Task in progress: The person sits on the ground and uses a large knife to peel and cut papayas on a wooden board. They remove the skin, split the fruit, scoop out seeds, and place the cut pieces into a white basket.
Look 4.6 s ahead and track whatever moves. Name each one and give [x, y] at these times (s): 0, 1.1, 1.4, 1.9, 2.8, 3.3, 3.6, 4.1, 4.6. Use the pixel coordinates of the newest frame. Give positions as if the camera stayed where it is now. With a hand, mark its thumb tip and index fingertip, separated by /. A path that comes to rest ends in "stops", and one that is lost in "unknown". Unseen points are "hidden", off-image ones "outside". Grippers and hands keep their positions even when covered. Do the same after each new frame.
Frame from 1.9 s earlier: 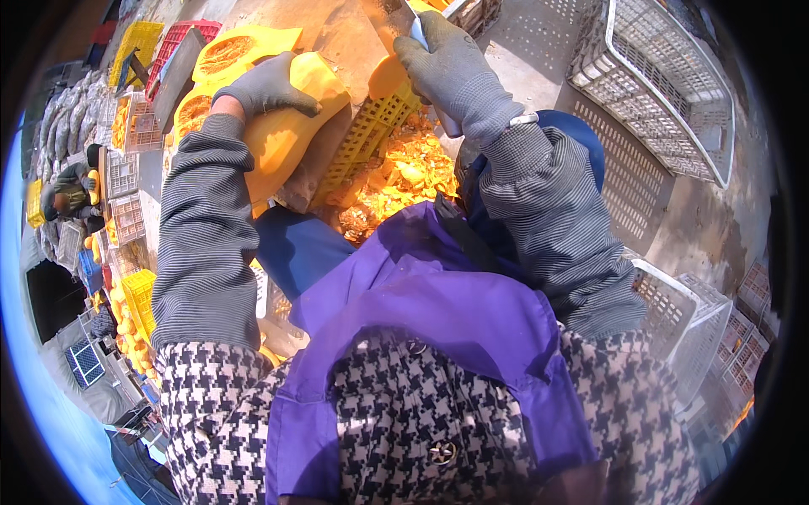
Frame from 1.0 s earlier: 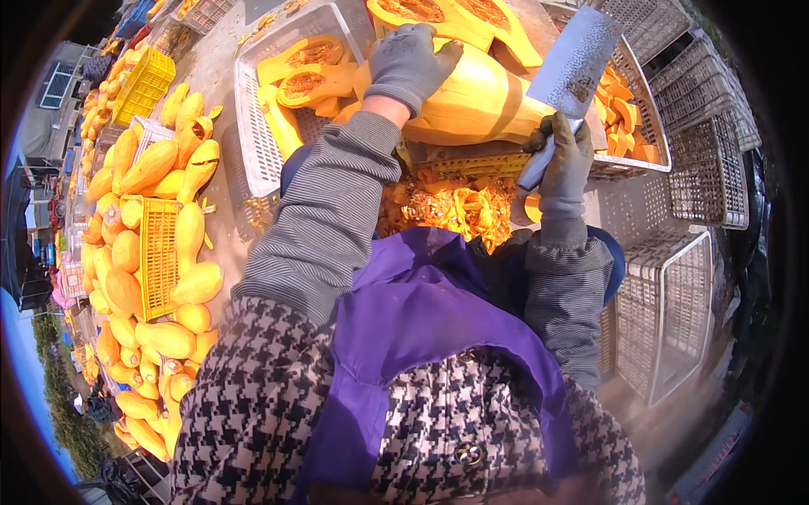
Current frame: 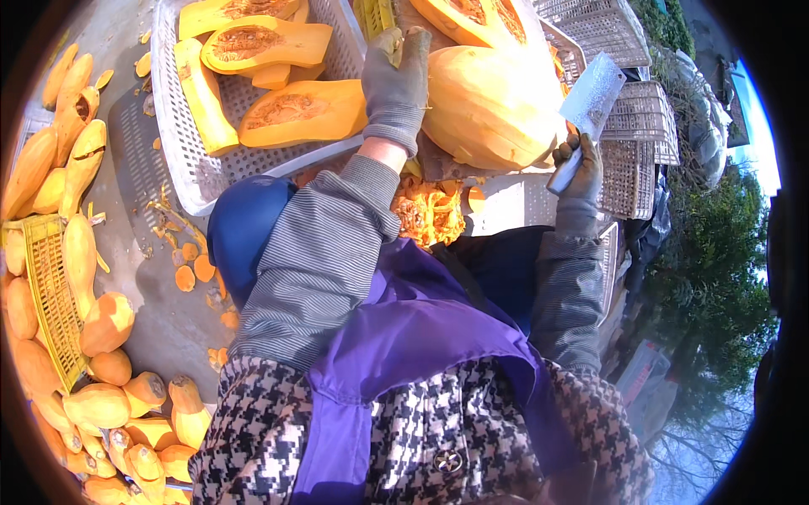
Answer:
large steel cleaver: [589, 104] [609, 128] [637, 149] [647, 148] [684, 121] [675, 111] [665, 121] [599, 163] [554, 155]
peeled orange papaya: [490, 107] [640, 167] [595, 109] [590, 110] [592, 105] [592, 105] [592, 105] [589, 117] [566, 117]
left hand: [436, 44]/[427, 44] [651, 119]/[677, 91] [591, 90]/[614, 35] [603, 99]/[601, 27] unknown
right hand: [586, 137]/[578, 132] [597, 136]/[593, 134] [617, 179]/[613, 167] [618, 169]/[622, 160] [679, 184]/[674, 174] [683, 173]/[675, 163] [669, 169]/[658, 161] [588, 167]/[584, 152] [548, 165]/[557, 157]

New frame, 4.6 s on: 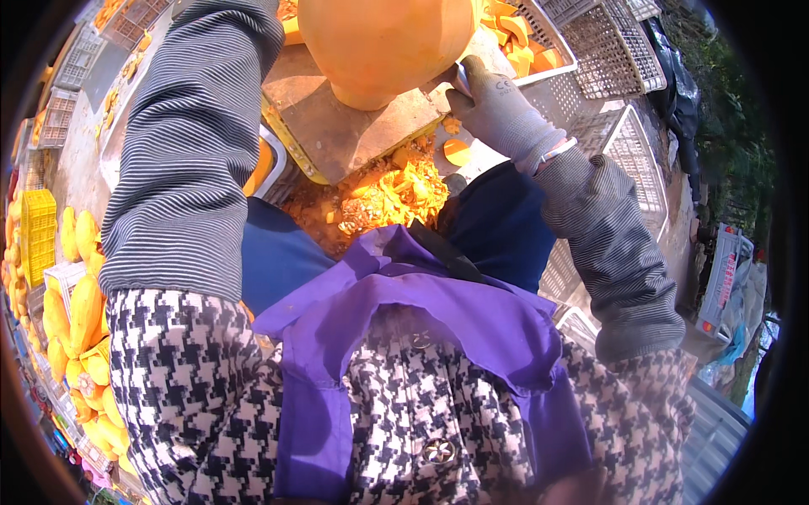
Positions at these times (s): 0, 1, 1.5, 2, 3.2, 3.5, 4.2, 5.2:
large steel cleaver: [450, 78] [424, 83] [381, 89] [375, 77] [297, 110] [284, 86] [292, 86] hidden
peeled orange papaya: [383, 44] [360, 82] [353, 76] [312, 75] hidden hidden hidden hidden
papaya half with seeds: hidden hidden hidden hidden [198, 85] [156, 172] stops
papaya half with seeds: hidden hidden hidden hidden [219, 154] [206, 251] stops
left hand: outside outside outside outside [106, 200]/[95, 201] [212, 336]/[206, 329] outside outside
right hand: [446, 94]/[460, 76] [426, 97]/[426, 78] [392, 102]/[391, 90] [389, 88]/[391, 76] [352, 118]/[356, 104] [352, 105]/[362, 91] [355, 103]/[347, 85] [356, 78]/[345, 58]

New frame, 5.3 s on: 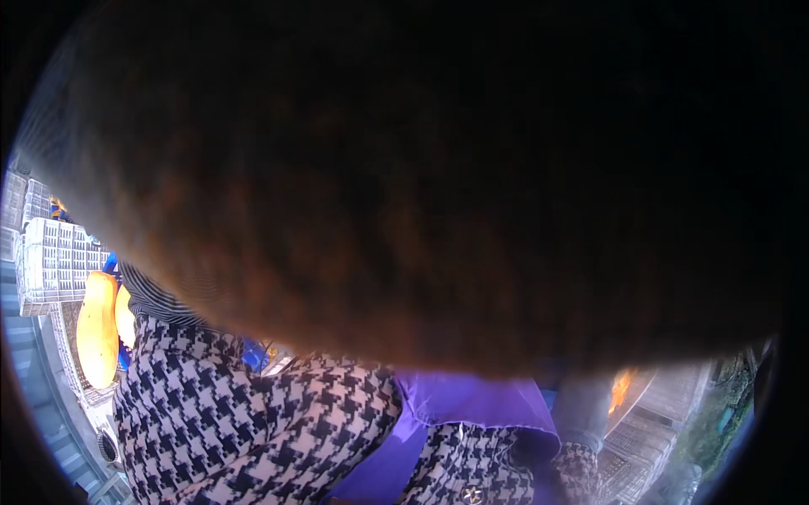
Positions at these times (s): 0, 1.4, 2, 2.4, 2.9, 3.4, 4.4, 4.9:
long peeled orange papaya: hidden [215, 183] [221, 193] [282, 204] [339, 177] [332, 211] [588, 199] [623, 284]
left hand: [368, 163]/[374, 38] [245, 213]/[211, 214] [239, 208]/[219, 214] [291, 206]/[304, 213] [312, 195]/[302, 173] [264, 203]/[257, 200] [562, 134]/[561, 116] [620, 278]/[646, 247]
right hand: [591, 314]/[601, 306] [605, 342]/[611, 340] [609, 345]/[618, 346] [605, 289]/[619, 278] [416, 203]/[418, 202] [383, 204]/[388, 204] [636, 263]/[641, 265] [631, 326]/[627, 328]

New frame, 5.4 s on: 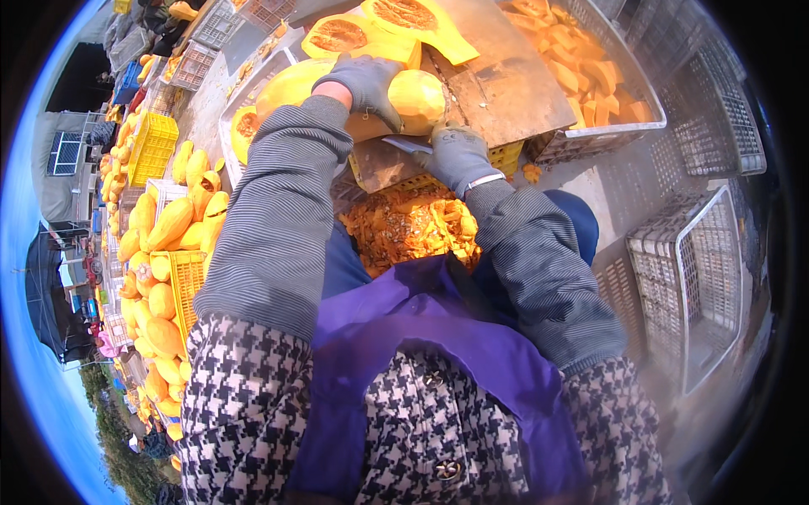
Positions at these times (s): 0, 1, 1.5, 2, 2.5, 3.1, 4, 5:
large steel cleaver: [403, 144] [473, 205] [480, 143] [476, 144] [455, 92] [511, 111] [442, 133] [457, 117]
long peeled orange papaya: [348, 98] [372, 122] [367, 130] [369, 134] [361, 135] [380, 125] [374, 125] [335, 147]
left hand: [391, 126]/[401, 65] [406, 102]/[392, 78] [411, 150]/[409, 77] [413, 155]/[408, 93] [411, 153]/[411, 87] [391, 142]/[410, 82] [392, 132]/[407, 95] [360, 174]/[362, 119]
right hand: [414, 157]/[436, 137] [518, 327]/[519, 290] [492, 242]/[501, 211] [488, 226]/[491, 206] [461, 142]/[457, 156] [505, 173]/[516, 145] [468, 221]/[482, 188] [466, 189]/[464, 178]

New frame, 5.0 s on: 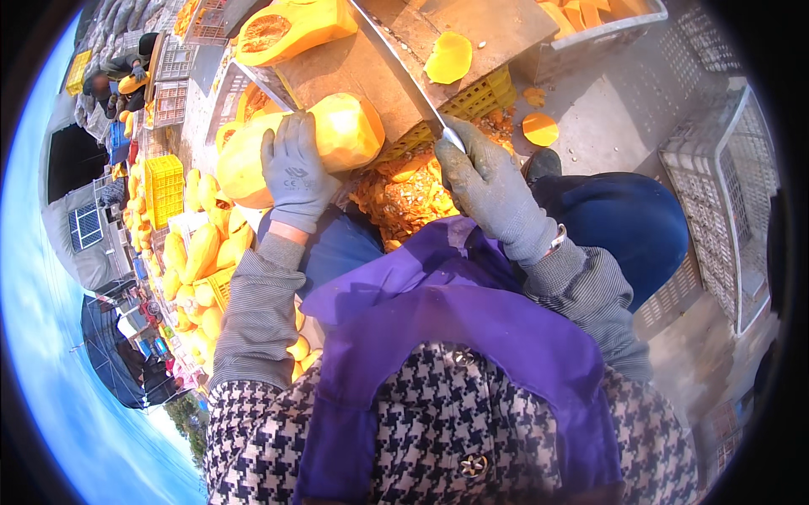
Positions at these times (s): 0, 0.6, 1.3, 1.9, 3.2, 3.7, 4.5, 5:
large steel cleaver: [404, 69] [343, 123] [393, 77] [469, 129] [309, 57] [343, 7] outside outside
long peeled orange papaya: [297, 146] [293, 150] [296, 160] [291, 159] [296, 154] [258, 122] [279, 77] [284, 78]
round papaya end slice: [449, 58] [449, 58] [449, 58] [465, 124] hidden hidden hidden hidden
left hand: [337, 160]/[311, 109] [338, 150]/[314, 105] [351, 171]/[312, 125] [354, 163]/[312, 114] [229, 183]/[242, 162] [217, 162]/[165, 159] [246, 122]/[164, 75] [290, 151]/[192, 95]
right hand: [437, 153]/[439, 135] [398, 210]/[405, 165] [434, 157]/[444, 130] [581, 126]/[541, 102] [352, 129]/[356, 112] [361, 37]/[364, 21] [383, 22]/[391, 15] [366, 28]/[374, 18]

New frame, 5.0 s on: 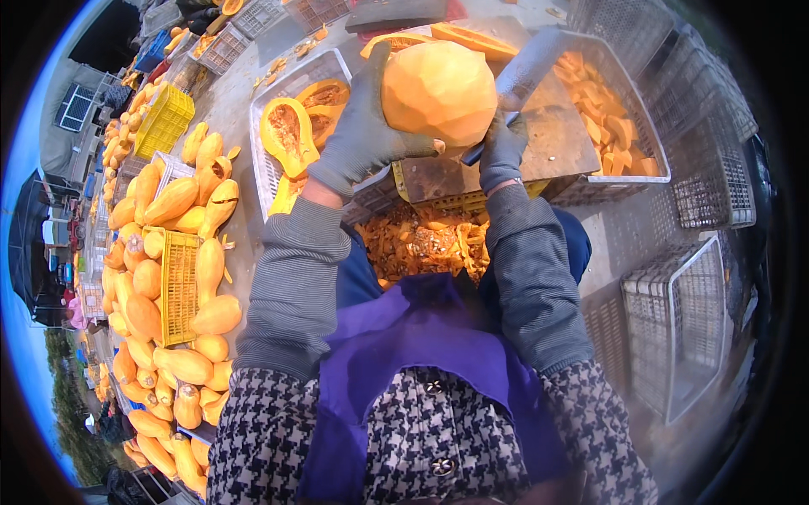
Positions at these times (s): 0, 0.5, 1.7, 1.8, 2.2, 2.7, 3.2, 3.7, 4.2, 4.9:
large steel cleaver: [525, 73] [505, 57] [524, 43] [516, 42] [509, 25] [522, 32] [533, 40] outside [500, 9] [506, 91]
long peeled orange papaya: [439, 96] [418, 83] [441, 81] [435, 78] [442, 66] [405, 71] [456, 82] [450, 73] [450, 72] [449, 61]
left hand: [446, 146]/[407, 49] [401, 24]/outside [430, 112]/[382, 37] [429, 132]/[396, 69] [445, 138]/[420, 96] [428, 136]/[414, 112] [458, 105]/[400, 30] [458, 78]/[417, 29] [467, 76]/[410, 23] [470, 74]/[409, 17]
right hand: [493, 104]/[498, 100] [485, 84]/[490, 81] [505, 67]/[507, 64] [500, 65]/[502, 62] [494, 47]/[500, 48] [464, 26]/[474, 13] [516, 69]/[520, 67] [553, 73]/[552, 56] [573, 71]/[573, 71] [487, 104]/[497, 96]

